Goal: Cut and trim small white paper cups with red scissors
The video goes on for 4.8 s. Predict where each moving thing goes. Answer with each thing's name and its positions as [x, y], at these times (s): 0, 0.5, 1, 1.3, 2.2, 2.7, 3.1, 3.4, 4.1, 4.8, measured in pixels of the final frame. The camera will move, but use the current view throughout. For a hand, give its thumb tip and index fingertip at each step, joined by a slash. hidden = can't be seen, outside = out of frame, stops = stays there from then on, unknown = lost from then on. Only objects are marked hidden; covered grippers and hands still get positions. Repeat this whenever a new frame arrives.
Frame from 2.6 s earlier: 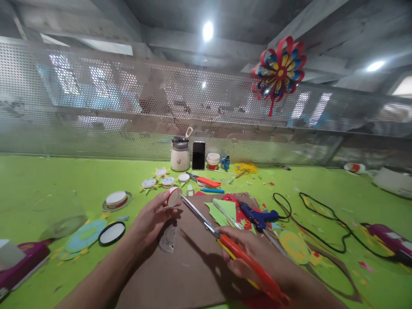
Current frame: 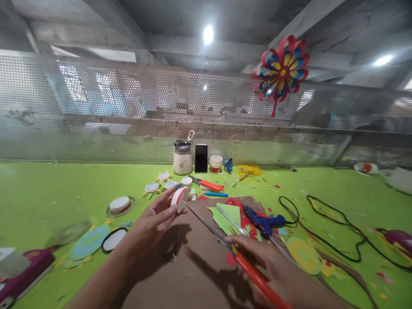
small white paper cup with red trim: [180, 199] [180, 201] [178, 203] [178, 204] [179, 209] [178, 211] [179, 211] [180, 211] stops
large red-handled scissors: [229, 246] [230, 254] [232, 253] [233, 252] [231, 253] [230, 254] [229, 254] [230, 253] [231, 255] [231, 257]
left hand: [180, 207]/[178, 186] [180, 217]/[184, 187] [176, 219]/[183, 191] [176, 219]/[183, 191] [174, 224]/[183, 196] [172, 227]/[185, 200] [174, 221]/[184, 201] [178, 220]/[186, 200] [178, 221]/[187, 202] [178, 222]/[189, 203]
right hand: [245, 291]/[223, 245] [251, 291]/[224, 250] [257, 281]/[227, 248] [255, 279]/[227, 246] [250, 281]/[228, 250] [248, 282]/[227, 250] [249, 284]/[226, 254] [253, 281]/[228, 253] [250, 289]/[230, 252] [244, 290]/[229, 253]

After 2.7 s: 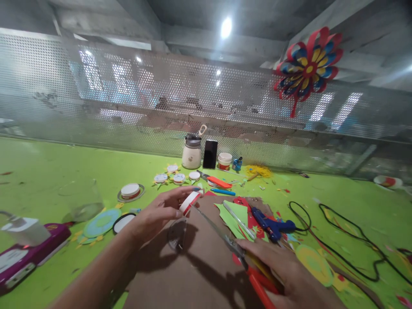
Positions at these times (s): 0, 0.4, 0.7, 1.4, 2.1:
left hand: [182, 217]/[196, 193] [185, 212]/[196, 193] [189, 211]/[198, 193] stops
right hand: [255, 282]/[236, 248] [257, 284]/[234, 251] [261, 282]/[236, 250] [257, 290]/[237, 250] [251, 289]/[237, 250]

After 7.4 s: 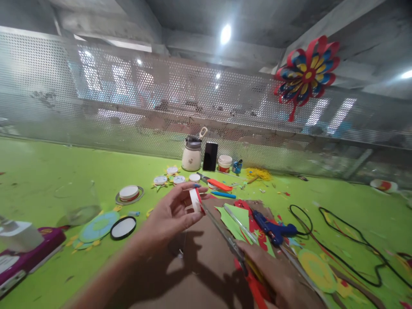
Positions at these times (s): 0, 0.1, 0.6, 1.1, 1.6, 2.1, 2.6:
right hand: [254, 285]/[239, 244] [255, 285]/[240, 246] [256, 285]/[239, 250] [260, 284]/[237, 247] [261, 278]/[239, 245] [260, 280]/[243, 246] [263, 278]/[244, 247]

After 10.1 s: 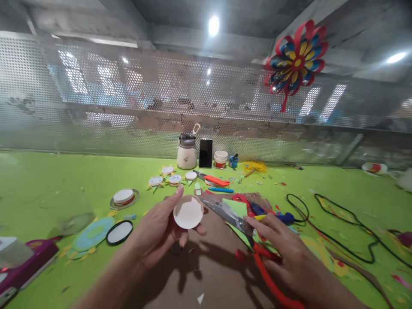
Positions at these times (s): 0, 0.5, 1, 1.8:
right hand: [267, 248]/[245, 221] [266, 253]/[245, 225] [261, 254]/[245, 225] [278, 245]/[252, 223]

